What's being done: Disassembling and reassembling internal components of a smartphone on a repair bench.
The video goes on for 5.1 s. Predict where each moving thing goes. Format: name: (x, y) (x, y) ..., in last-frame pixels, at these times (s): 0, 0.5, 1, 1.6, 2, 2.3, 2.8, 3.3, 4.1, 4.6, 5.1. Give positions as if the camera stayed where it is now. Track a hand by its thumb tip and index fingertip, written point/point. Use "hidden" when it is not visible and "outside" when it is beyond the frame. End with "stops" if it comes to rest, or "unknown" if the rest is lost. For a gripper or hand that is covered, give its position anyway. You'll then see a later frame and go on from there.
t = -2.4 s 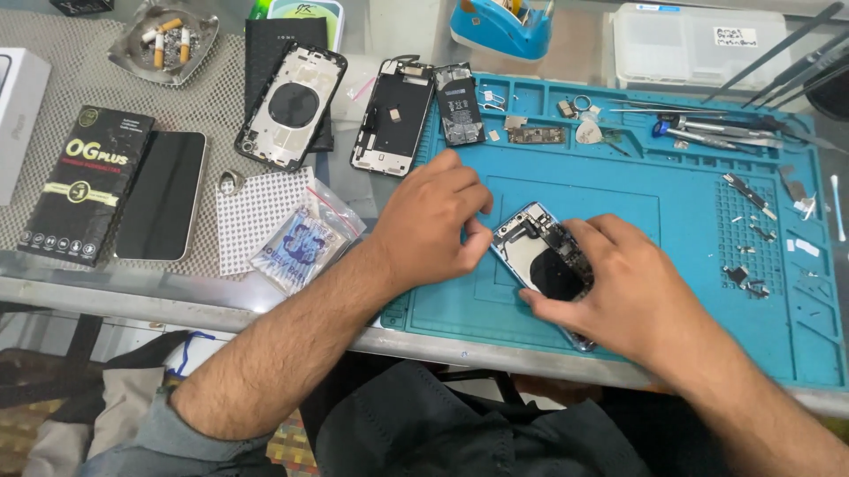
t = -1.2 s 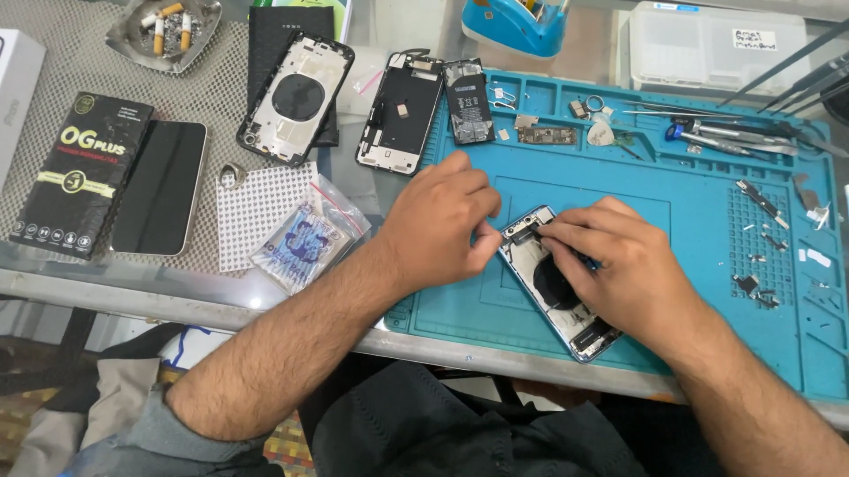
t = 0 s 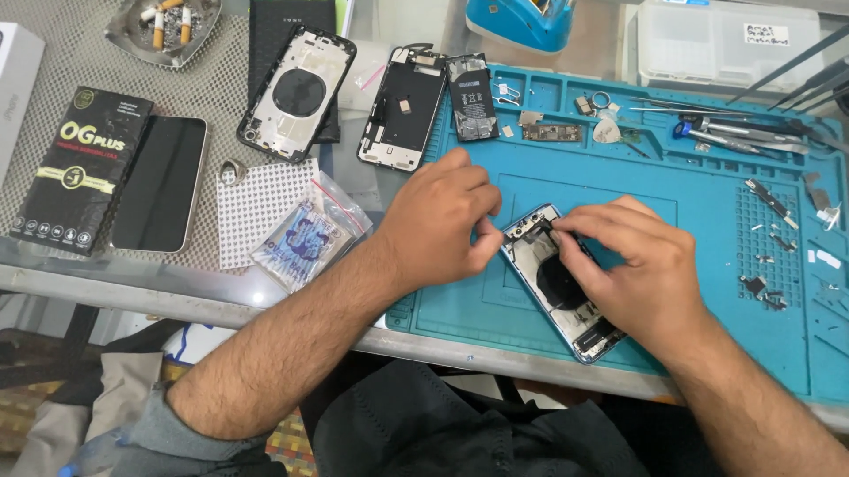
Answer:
left hand: (481, 222)/(479, 221) (485, 228)/(480, 225) (505, 244)/(488, 236) (511, 243)/(491, 235) (509, 240)/(491, 235) (509, 237)/(490, 237) (509, 238)/(490, 239) (510, 241)/(491, 236) (489, 247)/(482, 246) stops
right hand: (556, 233)/(555, 227) (551, 236)/(551, 234) (550, 236)/(553, 230) (549, 235)/(550, 229) (548, 234)/(551, 234) (547, 237)/(548, 227) (537, 237)/(544, 228) (535, 236)/(543, 228) (532, 243)/(530, 218) (535, 241)/(533, 218) (541, 241)/(531, 215)

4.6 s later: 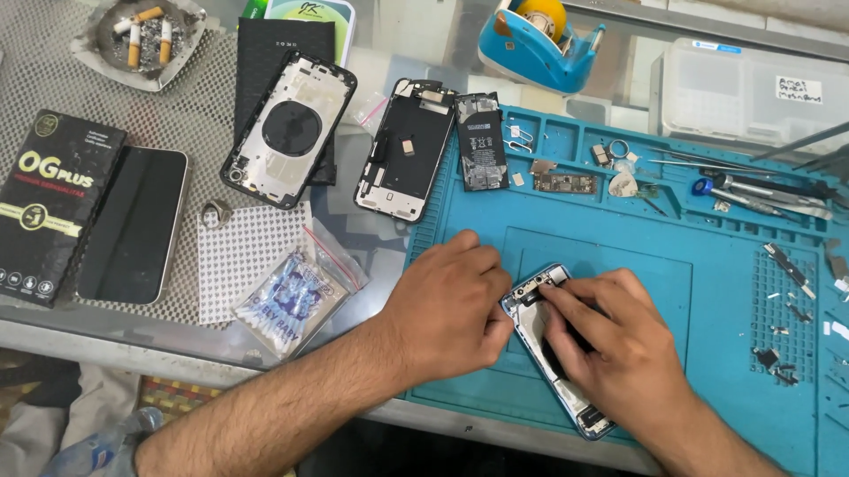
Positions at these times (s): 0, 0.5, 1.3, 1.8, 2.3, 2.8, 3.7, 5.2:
left hand: (495, 308)/(482, 308) (498, 312)/(483, 308) (506, 307)/(488, 306) (516, 301)/(488, 303) (517, 298)/(490, 302) (516, 298)/(491, 303) (518, 300)/(490, 302) (501, 311)/(482, 317)

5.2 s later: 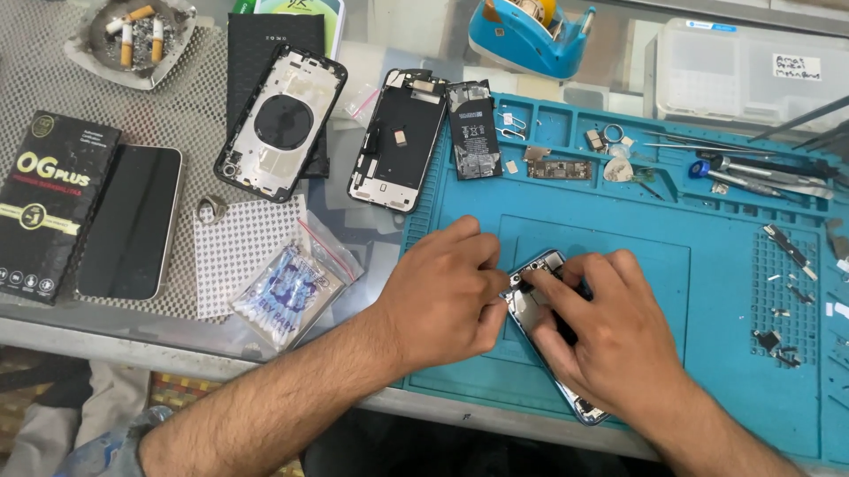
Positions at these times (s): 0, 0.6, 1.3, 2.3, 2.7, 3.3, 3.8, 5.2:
opened blue smartphone housing with logic board: (562, 335) (564, 335) (565, 337) (571, 339) (569, 340) (590, 342) (590, 340) (582, 345)
left hand: (497, 299)/(478, 305) (499, 298)/(497, 296) (499, 299)/(483, 308) (497, 296)/(500, 280) (495, 287)/(502, 270) (583, 300)/(591, 281) (617, 271)/(612, 291) (609, 292)/(587, 310)
right hand: (538, 306)/(528, 270) (544, 307)/(532, 269) (547, 300)/(535, 273) (583, 292)/(589, 251) (525, 367)/(579, 254) (546, 355)/(609, 254) (644, 281)/(626, 242) (617, 290)/(603, 267)

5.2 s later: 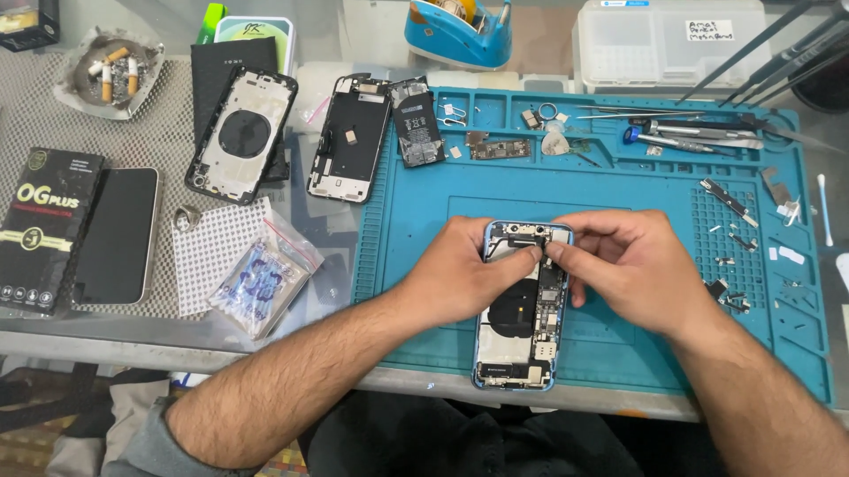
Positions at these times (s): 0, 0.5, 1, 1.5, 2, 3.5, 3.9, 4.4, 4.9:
left hand: (537, 252)/(517, 270) (536, 253)/(524, 270) (537, 256)/(526, 269) (536, 253)/(523, 269) (536, 251)/(521, 268) (531, 260)/(520, 270) (533, 261)/(521, 272) (529, 261)/(534, 274) (530, 265)/(535, 275)

